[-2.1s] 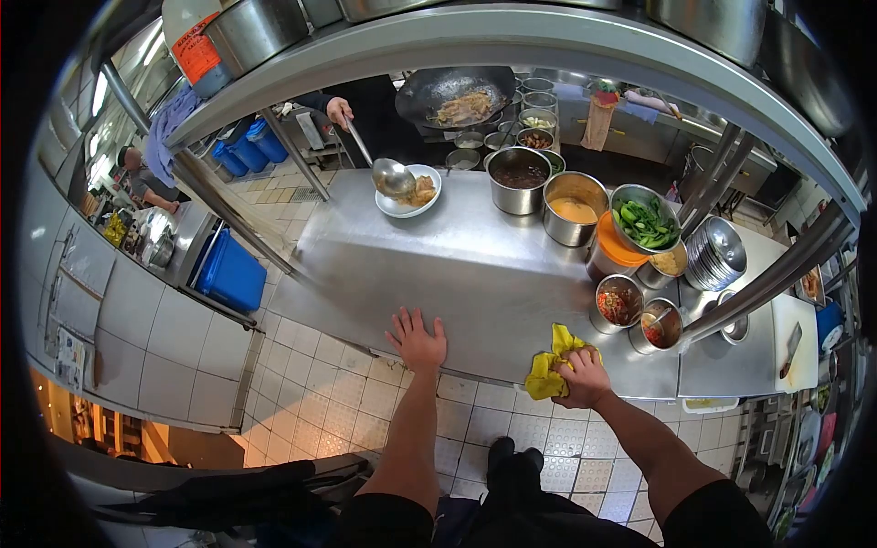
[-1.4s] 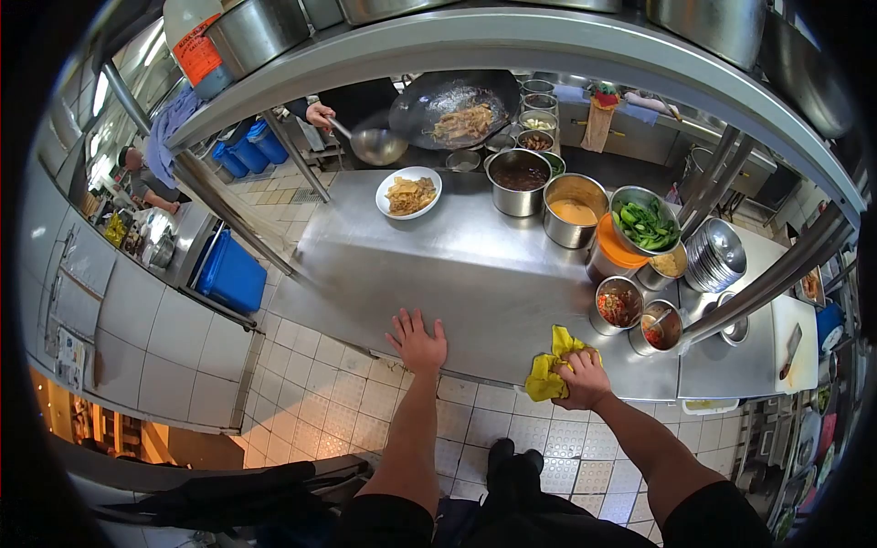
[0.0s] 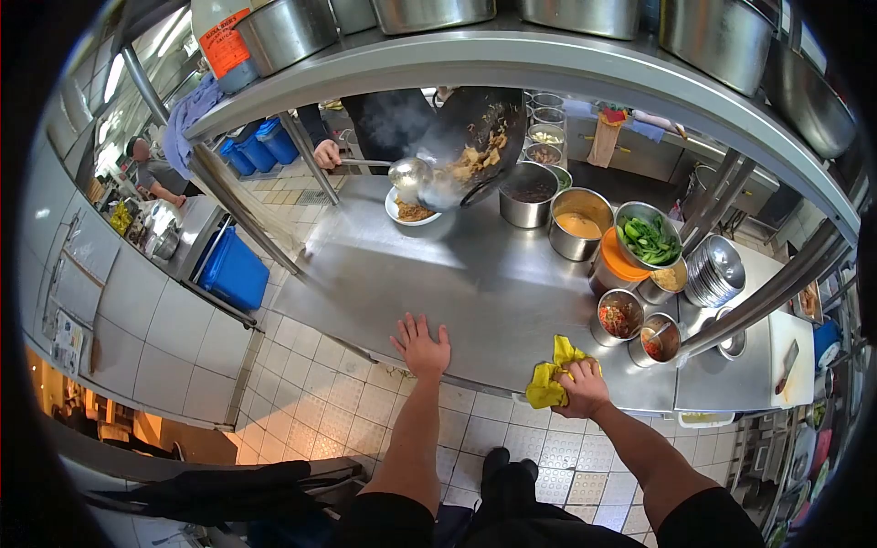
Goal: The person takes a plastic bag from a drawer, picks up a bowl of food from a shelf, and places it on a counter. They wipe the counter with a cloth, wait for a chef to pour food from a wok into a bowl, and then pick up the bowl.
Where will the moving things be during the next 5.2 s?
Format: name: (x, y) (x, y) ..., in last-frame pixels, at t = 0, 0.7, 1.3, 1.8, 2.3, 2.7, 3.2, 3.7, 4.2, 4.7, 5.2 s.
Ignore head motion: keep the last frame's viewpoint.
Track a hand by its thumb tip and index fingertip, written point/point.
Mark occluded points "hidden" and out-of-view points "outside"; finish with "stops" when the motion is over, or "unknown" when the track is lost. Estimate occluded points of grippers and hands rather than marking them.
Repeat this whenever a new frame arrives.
right hand: (555, 407)/(557, 379) (555, 407)/(557, 379) (555, 406)/(558, 378) (549, 408)/(551, 368) (579, 486)/(577, 476) (541, 486)/(539, 479) (396, 430)/(411, 424) (370, 334)/(377, 332) (353, 303)/(367, 297) (439, 222)/(445, 232) (441, 225)/(441, 227)

